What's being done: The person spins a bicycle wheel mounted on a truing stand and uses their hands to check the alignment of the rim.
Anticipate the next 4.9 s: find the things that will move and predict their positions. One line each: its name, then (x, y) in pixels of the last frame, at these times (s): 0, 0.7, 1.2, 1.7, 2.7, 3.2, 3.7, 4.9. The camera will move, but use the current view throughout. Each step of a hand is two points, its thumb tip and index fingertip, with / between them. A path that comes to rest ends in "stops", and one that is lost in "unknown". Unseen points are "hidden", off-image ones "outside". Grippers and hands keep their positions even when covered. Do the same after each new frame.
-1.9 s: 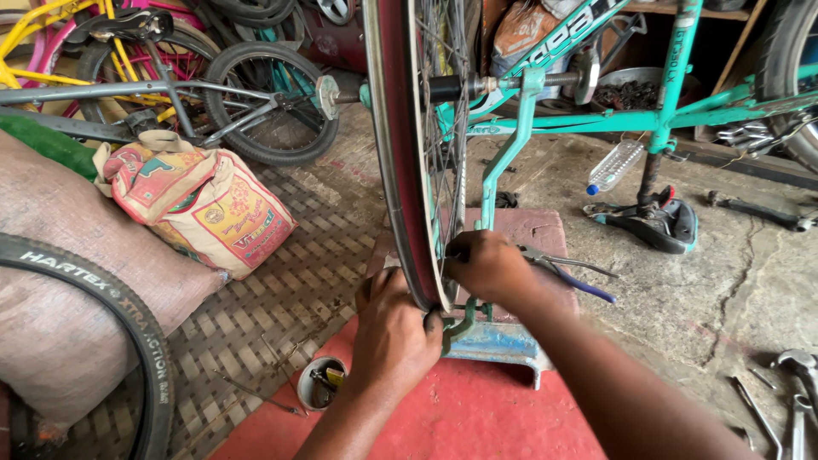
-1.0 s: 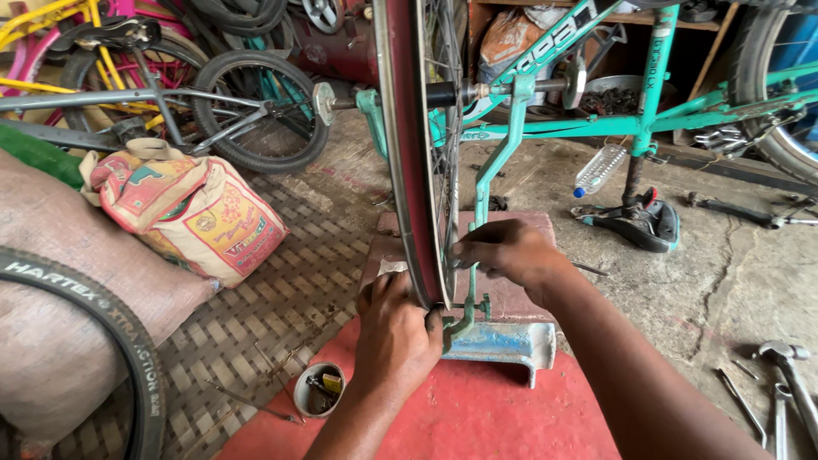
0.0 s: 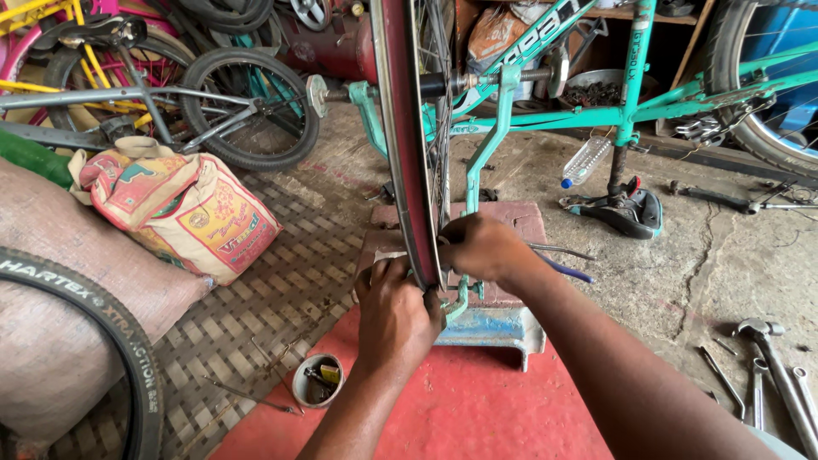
bicycle wheel with dark red rim: (413, 118) (409, 114) (391, 117) stops
small round metal spoke wrench: (439, 255) (441, 252) (408, 249) (402, 240) (401, 240) (409, 245) (405, 244) (402, 247)
left hand: (433, 295)/(431, 279) (449, 304)/(431, 272) (408, 291)/(401, 274) (406, 288)/(403, 264) stops
right hand: (438, 258)/(446, 255) (433, 253)/(441, 246) (402, 239)/(409, 231) (410, 239)/(399, 225) (410, 232)/(411, 232) (416, 230)/(410, 231) (405, 230)/(408, 230) (410, 236)/(404, 234)

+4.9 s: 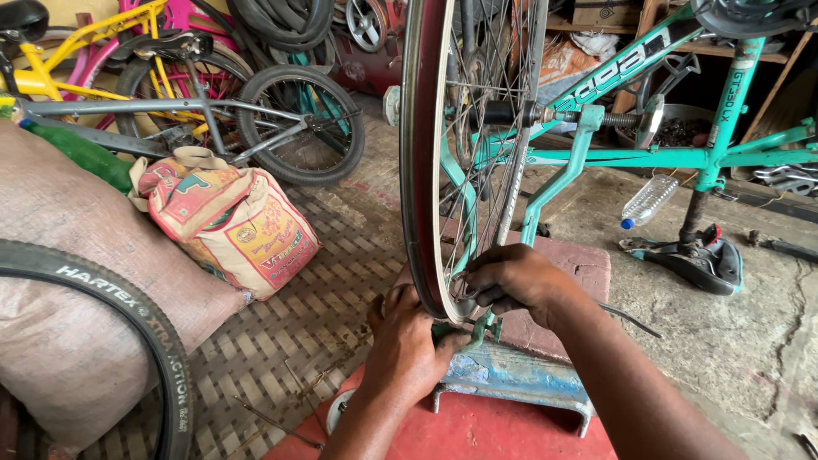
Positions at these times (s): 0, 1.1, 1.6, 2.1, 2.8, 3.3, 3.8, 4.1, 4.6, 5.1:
small round metal spoke wrench: (461, 287) (469, 276) (472, 282) (476, 290) (476, 291) (476, 291) (490, 277) (496, 272) (478, 282) (473, 278)
right hand: (473, 278)/(464, 273) (475, 275)/(478, 272) (477, 270)/(482, 269) (476, 276)/(475, 275) (486, 270)/(486, 264) (483, 275)/(481, 282) (500, 271)/(493, 261) (507, 263)/(501, 260) (481, 275)/(479, 268) (474, 274)/(469, 273)

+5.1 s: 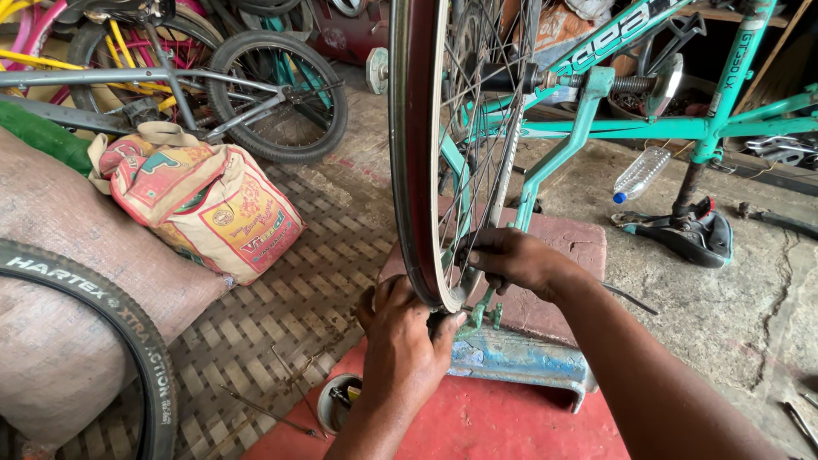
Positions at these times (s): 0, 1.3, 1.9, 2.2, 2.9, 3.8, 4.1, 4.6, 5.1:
bicycle wheel with dark red rim: (460, 120) (455, 118) (452, 119) (453, 119) (455, 118) (388, 135) (462, 115) (465, 108) (410, 128)
left hand: (462, 319)/(453, 300) (459, 320)/(453, 303) (460, 317)/(450, 302) (462, 318)/(450, 305) (461, 319)/(451, 305) (364, 201)/(367, 189) (393, 297)/(396, 281) (383, 260)/(386, 259) (387, 268)/(392, 252)
right hand: (467, 260)/(461, 258) (482, 253)/(479, 245) (467, 257)/(443, 254) (466, 257)/(445, 253) (470, 242)/(459, 238) (504, 281)/(503, 283) (515, 286)/(517, 288) (511, 299)/(511, 291) (500, 304)/(511, 310)

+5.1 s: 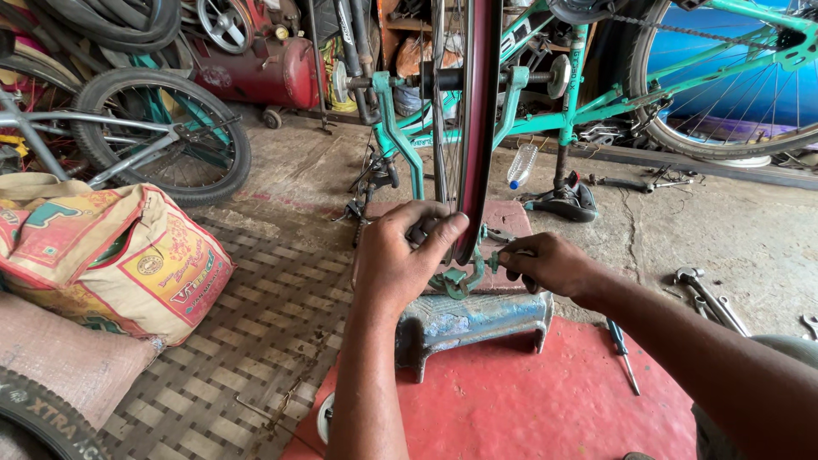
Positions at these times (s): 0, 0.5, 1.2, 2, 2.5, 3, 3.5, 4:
bicycle wheel with dark red rim: (465, 107) (466, 108) (469, 110) (467, 112) (468, 109) (468, 110) (459, 104) (434, 108)
small round metal spoke wrench: hidden hidden hidden hidden hidden hidden (519, 248) (480, 226)
left hand: (465, 218)/(446, 215) (467, 231)/(447, 215) (443, 264)/(444, 265) (457, 261)/(447, 258) (458, 262)/(446, 260) (459, 259)/(445, 267) (466, 271)/(445, 253) (453, 271)/(446, 261)
right hand: (501, 258)/(503, 265) (496, 260)/(505, 277) (495, 260)/(507, 280) (495, 254)/(506, 280) (494, 253)/(505, 282) (493, 254)/(508, 283) (511, 221)/(499, 228) (482, 219)/(474, 218)

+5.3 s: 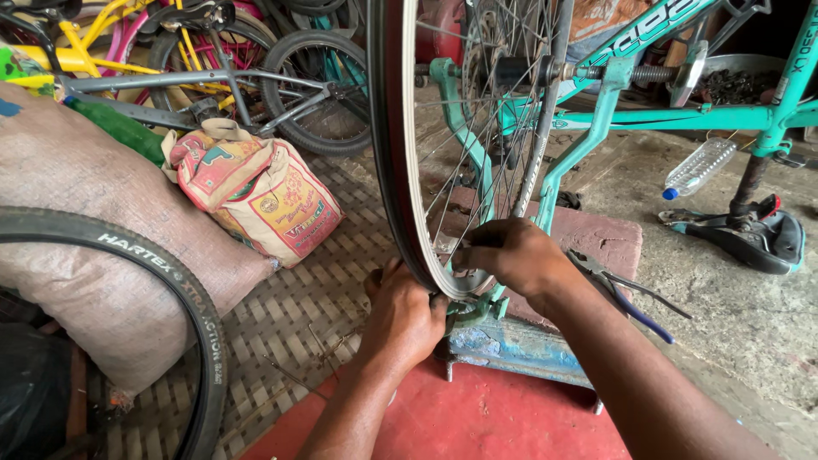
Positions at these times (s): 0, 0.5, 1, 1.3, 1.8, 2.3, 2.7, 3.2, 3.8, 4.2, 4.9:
small round metal spoke wrench: (460, 263) (460, 258) (461, 264) (502, 246) (487, 257) (481, 257) (475, 257) (499, 250) (488, 261) (476, 259) (492, 256)
right hand: (465, 258)/(461, 243) (471, 249)/(469, 242) (470, 252)/(471, 253) (506, 233)/(499, 225) (491, 255)/(486, 243) (480, 262)/(498, 253) (477, 255)/(485, 250) (509, 241)/(507, 249) (493, 248)/(489, 246) (484, 247)/(481, 245) (496, 247)/(494, 244)

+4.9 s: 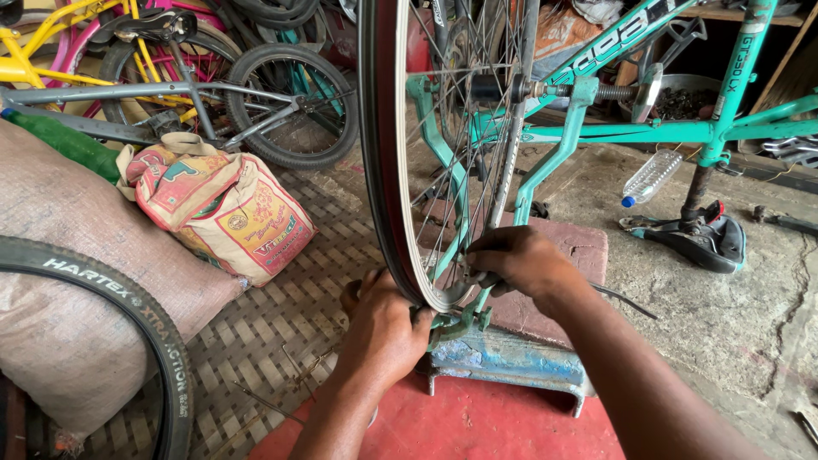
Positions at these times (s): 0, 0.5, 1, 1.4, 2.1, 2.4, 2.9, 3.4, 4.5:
small round metal spoke wrench: (467, 268) (444, 268) (441, 270) (442, 274) (446, 275) (462, 277) (479, 270) (468, 267) hidden
right hand: (470, 260)/(467, 257) (456, 259)/(445, 249) (448, 256)/(445, 248) (447, 267)/(447, 252) (449, 261)/(446, 252) (468, 257)/(461, 261) (490, 261)/(481, 260) (476, 263)/(470, 257) (513, 275)/(529, 277)

